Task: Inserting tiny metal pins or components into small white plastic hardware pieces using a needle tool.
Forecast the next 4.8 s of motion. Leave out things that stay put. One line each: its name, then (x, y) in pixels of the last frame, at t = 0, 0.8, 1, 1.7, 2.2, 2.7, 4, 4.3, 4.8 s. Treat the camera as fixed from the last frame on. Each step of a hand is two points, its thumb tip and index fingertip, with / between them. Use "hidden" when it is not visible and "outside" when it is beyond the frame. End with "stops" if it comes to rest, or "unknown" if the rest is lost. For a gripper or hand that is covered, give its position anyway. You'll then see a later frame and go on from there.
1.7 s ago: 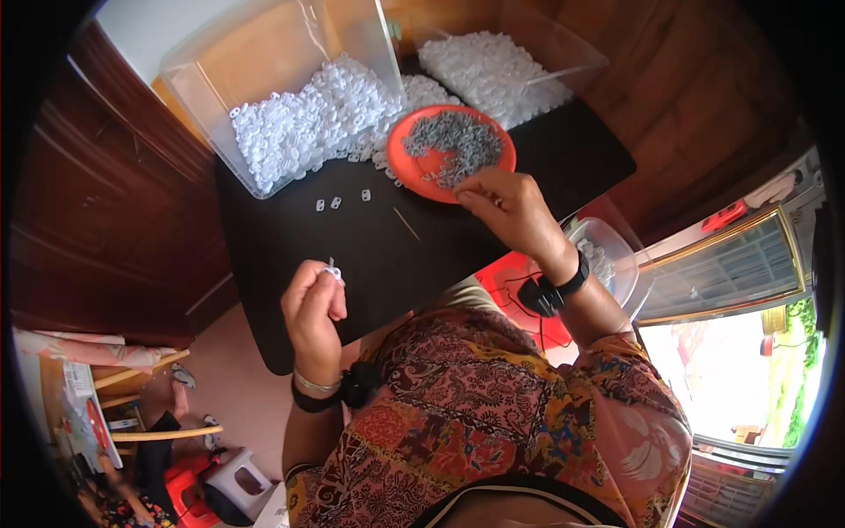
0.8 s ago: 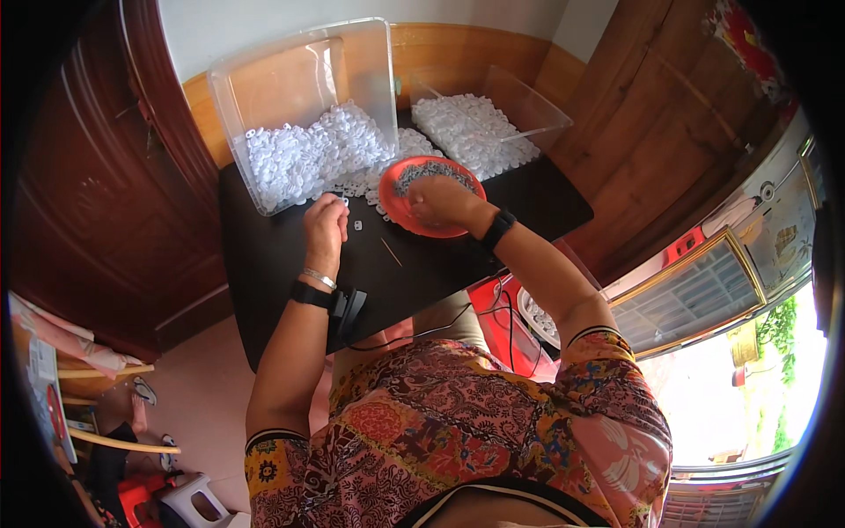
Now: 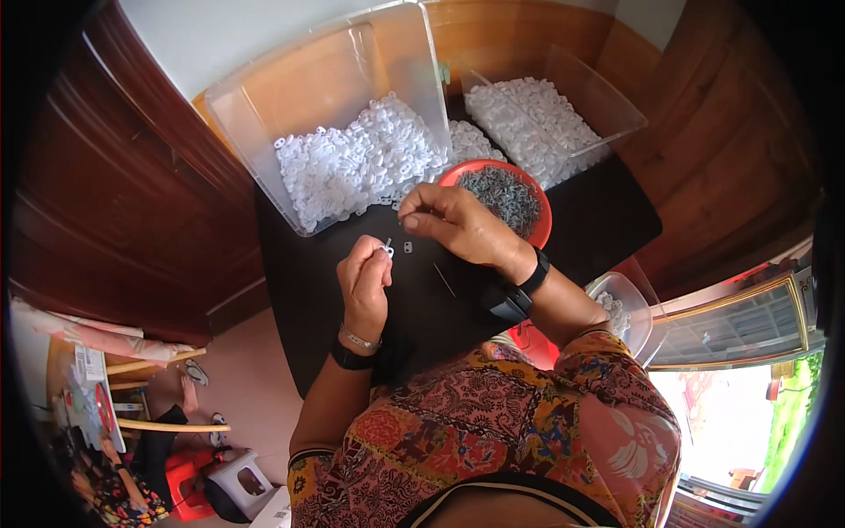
small translucent plastic tub: (618, 314) (618, 314) (618, 314) (618, 314) (605, 317) (652, 307) (358, 176) (348, 185) (526, 134)
batch of white oval plastic pieces: (611, 313) (611, 313) (611, 313) (604, 316) (599, 318) (645, 307) (366, 242) (375, 258) (375, 258)
small white plastic piece with metal pin: (387, 249) (372, 249) (370, 245) (349, 239) (337, 232) (336, 232) (316, 236) (317, 234) (322, 229)
left hand: (380, 250)/(385, 265) (369, 249)/(375, 261) (363, 243)/(371, 255) (343, 238)/(346, 245) (334, 228)/(339, 242) (332, 231)/(337, 245) (313, 240)/(316, 233) (312, 239)/(317, 231) (315, 235)/(322, 226)
right hand: (408, 219)/(409, 219) (414, 240)/(414, 232) (421, 238)/(422, 234) (528, 194)/(527, 181) (629, 335)/(644, 337) (676, 324)/(683, 314) (432, 166)/(436, 143) (430, 170)/(422, 145) (603, 137)/(615, 130)

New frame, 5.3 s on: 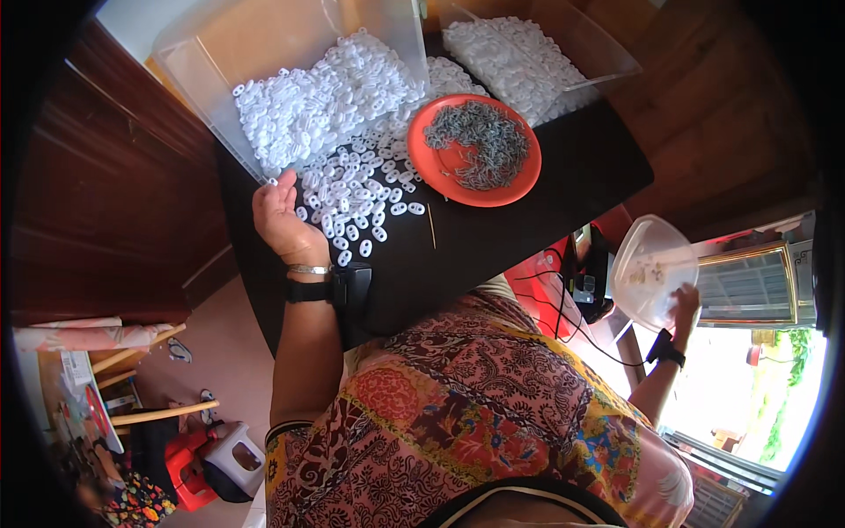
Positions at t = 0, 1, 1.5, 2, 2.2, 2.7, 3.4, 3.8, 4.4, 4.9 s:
small translucent plastic tub: (654, 272) (629, 264) stops
small white plastic piece with metal pin: (273, 182) (286, 170) (306, 175) (312, 178) (317, 181) (330, 189) (339, 191) (330, 185) (331, 184) (356, 223)
white oval two-hole plastic cover: hidden hidden hidden (394, 208) (341, 167) (336, 172) (336, 174) (332, 180) (331, 181) (359, 210)
left hand: (268, 188)/(275, 178) (279, 176)/(288, 176) (300, 180)/(311, 179) (305, 181)/(318, 184) (310, 183)/(324, 190) (322, 190)/(336, 200) (335, 193)/(343, 205) (330, 191)/(340, 197) (328, 191)/(337, 192) (369, 230)/(340, 201)
right hand: (678, 291)/(682, 283) (496, 164)/(488, 154) (429, 211)/(429, 203) (402, 202)/(401, 196) (351, 170)/(346, 164) (345, 170)/(335, 167) (344, 174)/(336, 169) (342, 194)/(330, 181) (344, 199)/(324, 180) (377, 228)/(353, 210)

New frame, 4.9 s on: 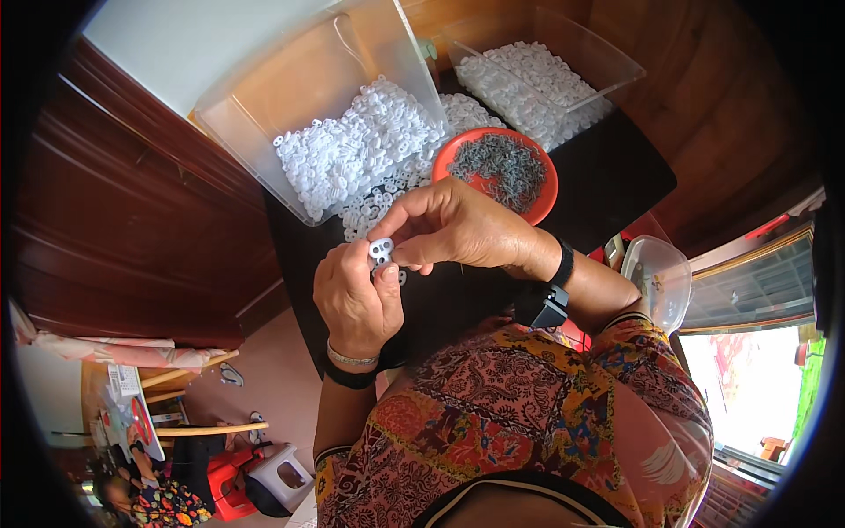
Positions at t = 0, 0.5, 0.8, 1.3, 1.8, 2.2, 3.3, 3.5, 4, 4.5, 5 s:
small white plastic piece with metal pin: (380, 257) (392, 283) (393, 283) (379, 277) (394, 273) (397, 272) (412, 292) (407, 297) (407, 286) (408, 287) (415, 292)
white oval two-hole plastic cover: (382, 247) (393, 276) (394, 279) (379, 276) (394, 270) (397, 271) (412, 291) (407, 296) (408, 285) (409, 286) (416, 291)
left hand: (391, 263)/(367, 240) (406, 289)/(379, 267) (406, 288)/(382, 269) (380, 284)/(368, 266) (391, 278)/(391, 268) (393, 272)/(411, 279) (412, 290)/(404, 305) (401, 292)/(403, 313) (390, 279)/(402, 303) (395, 281)/(408, 304) (402, 288)/(415, 304)
right hand: (396, 261)/(376, 247) (410, 293)/(383, 272) (409, 292)/(383, 274) (390, 283)/(375, 278) (411, 275)/(385, 263) (410, 282)/(387, 264) (426, 291)/(431, 286) (412, 298)/(432, 300) (410, 309)/(407, 284) (412, 310)/(415, 281) (417, 314)/(420, 288)

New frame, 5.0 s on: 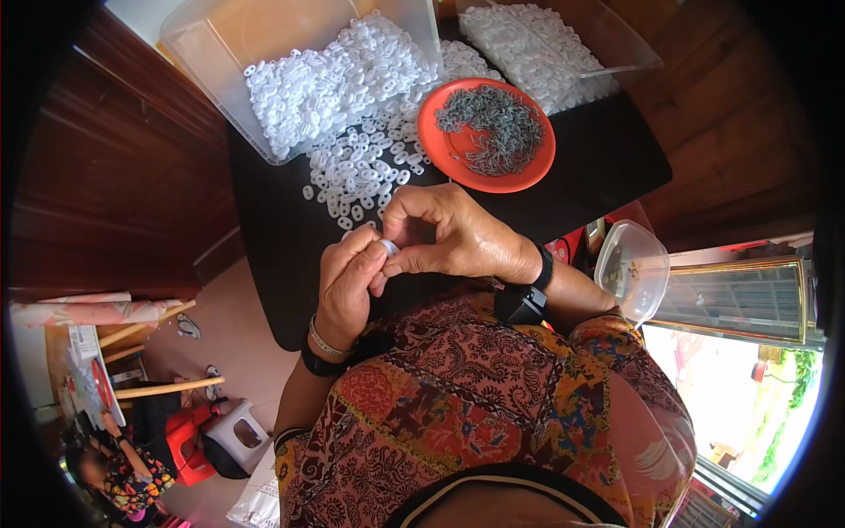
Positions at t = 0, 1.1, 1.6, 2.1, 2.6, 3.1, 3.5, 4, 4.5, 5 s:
small white plastic piece with metal pin: (388, 247) (383, 249) (394, 254) (376, 241) (380, 240) (379, 233) (393, 266) (359, 240) (357, 231) (377, 241)
white oval two-hole plastic cover: (389, 247) (384, 247) (394, 253) (378, 240) (380, 239) (379, 232) (395, 268) (360, 240) (358, 231) (379, 241)
left hand: (375, 242)/(387, 261) (367, 242)/(394, 240) (376, 250)/(392, 268) (357, 236)/(380, 252) (364, 240)/(377, 258) (374, 240)/(375, 254) (390, 259)/(387, 275) (347, 234)/(362, 253) (342, 227)/(361, 244) (372, 236)/(377, 255)
right hand: (389, 274)/(396, 243) (390, 273)/(380, 241) (394, 280)/(395, 253) (389, 260)/(368, 234) (391, 256)/(375, 232) (390, 229)/(384, 239) (399, 262)/(418, 263) (395, 212)/(409, 234) (412, 219)/(417, 219) (407, 209)/(413, 205)

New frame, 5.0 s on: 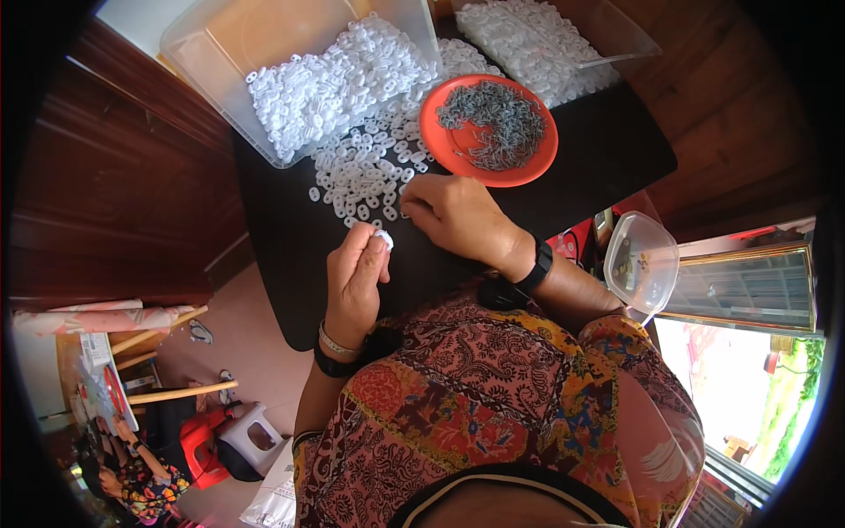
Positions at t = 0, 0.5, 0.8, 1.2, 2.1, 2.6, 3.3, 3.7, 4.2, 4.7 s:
left hand: (377, 234)/(383, 253) (393, 243)/(386, 261) (391, 242)/(384, 259) (365, 238)/(368, 256) (340, 220)/(354, 214) (393, 240)/(391, 242) (376, 225)/(387, 240) (375, 209)/(390, 220) (395, 232)/(390, 209) (405, 289)/(403, 254)
right hand: (412, 207)/(418, 203) (404, 239)/(401, 240) (405, 237)/(406, 240) (408, 227)/(408, 227) (418, 210)/(420, 217) (405, 229)/(408, 236) (397, 235)/(389, 225) (419, 205)/(422, 200) (472, 221)/(478, 218) (472, 222)/(478, 217)

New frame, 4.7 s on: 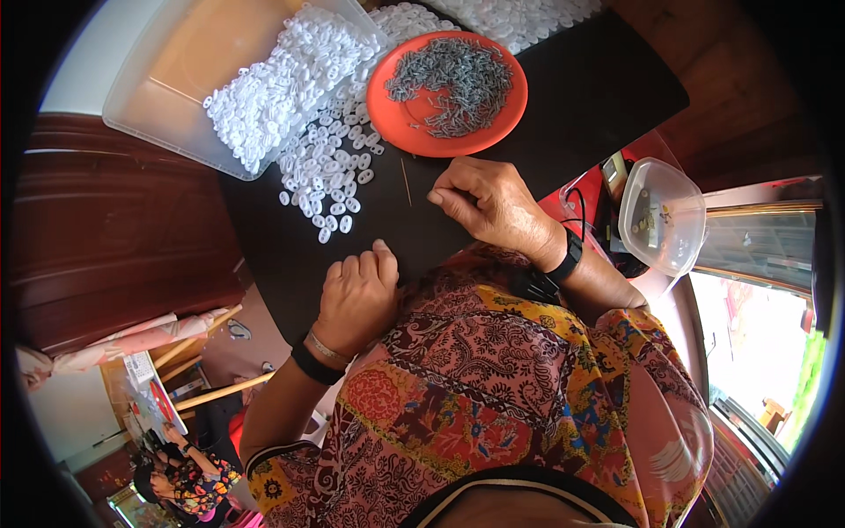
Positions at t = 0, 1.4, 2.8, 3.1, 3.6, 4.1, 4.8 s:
small white two-hole plastic piece: hidden hidden (331, 266) (319, 264) (294, 260) (296, 185) (292, 182)
left hand: (389, 278)/(380, 243) (368, 311)/(371, 294) (325, 276)/(322, 261) (327, 271)/(329, 270) (277, 256)/(293, 270) (277, 171)/(296, 182) (287, 183)/(300, 186)
right hand: (437, 202)/(445, 195) (428, 179)/(434, 170) (438, 193)/(437, 188) (437, 205)/(437, 201) (336, 195)/(332, 184) (291, 179)/(302, 186) (303, 175)/(305, 176)

